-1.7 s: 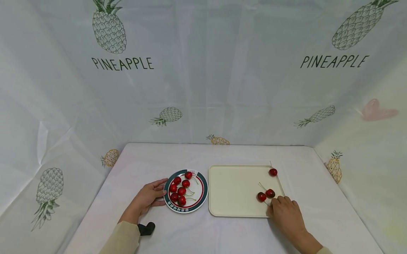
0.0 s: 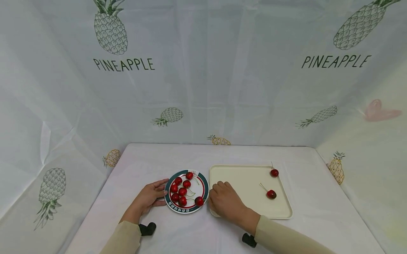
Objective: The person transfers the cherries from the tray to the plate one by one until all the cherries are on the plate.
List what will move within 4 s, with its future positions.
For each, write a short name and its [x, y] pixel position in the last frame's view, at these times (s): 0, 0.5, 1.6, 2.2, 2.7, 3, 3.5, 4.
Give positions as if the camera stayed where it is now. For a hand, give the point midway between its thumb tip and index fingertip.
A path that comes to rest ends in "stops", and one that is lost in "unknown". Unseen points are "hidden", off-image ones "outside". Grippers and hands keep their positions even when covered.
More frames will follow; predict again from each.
right hand: [213, 201] [208, 203] [203, 202] [205, 203] [231, 194] [258, 191] [266, 192] [266, 200]

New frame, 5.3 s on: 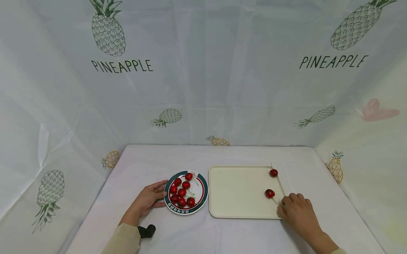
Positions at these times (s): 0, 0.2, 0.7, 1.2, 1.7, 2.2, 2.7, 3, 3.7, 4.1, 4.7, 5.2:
red cherry with stem: [270, 193] [269, 193] [269, 193] [262, 194] [249, 189] [220, 183] [193, 189] [191, 192] [193, 188] stops
right hand: [287, 210] [286, 210] [285, 209] [281, 205] [266, 198] [235, 190] [207, 195] [204, 196] [204, 196] [204, 195] [228, 176] [267, 162]

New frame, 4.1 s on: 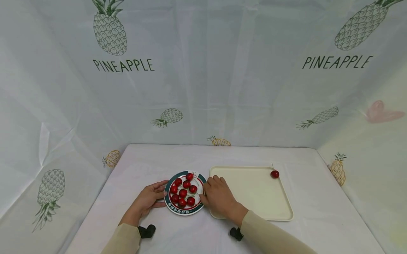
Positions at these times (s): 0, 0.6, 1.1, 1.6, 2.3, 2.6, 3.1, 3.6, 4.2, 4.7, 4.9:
red cherry with stem: [275, 174] [275, 174] [275, 174] [275, 174] [275, 174] [273, 174] [259, 170] [248, 169] [226, 173] [204, 177] [199, 178]
right hand: [205, 196] [229, 177] [268, 163] [280, 163] [281, 166] [282, 166] [276, 170] [265, 168] [241, 172] [219, 178] [214, 180]

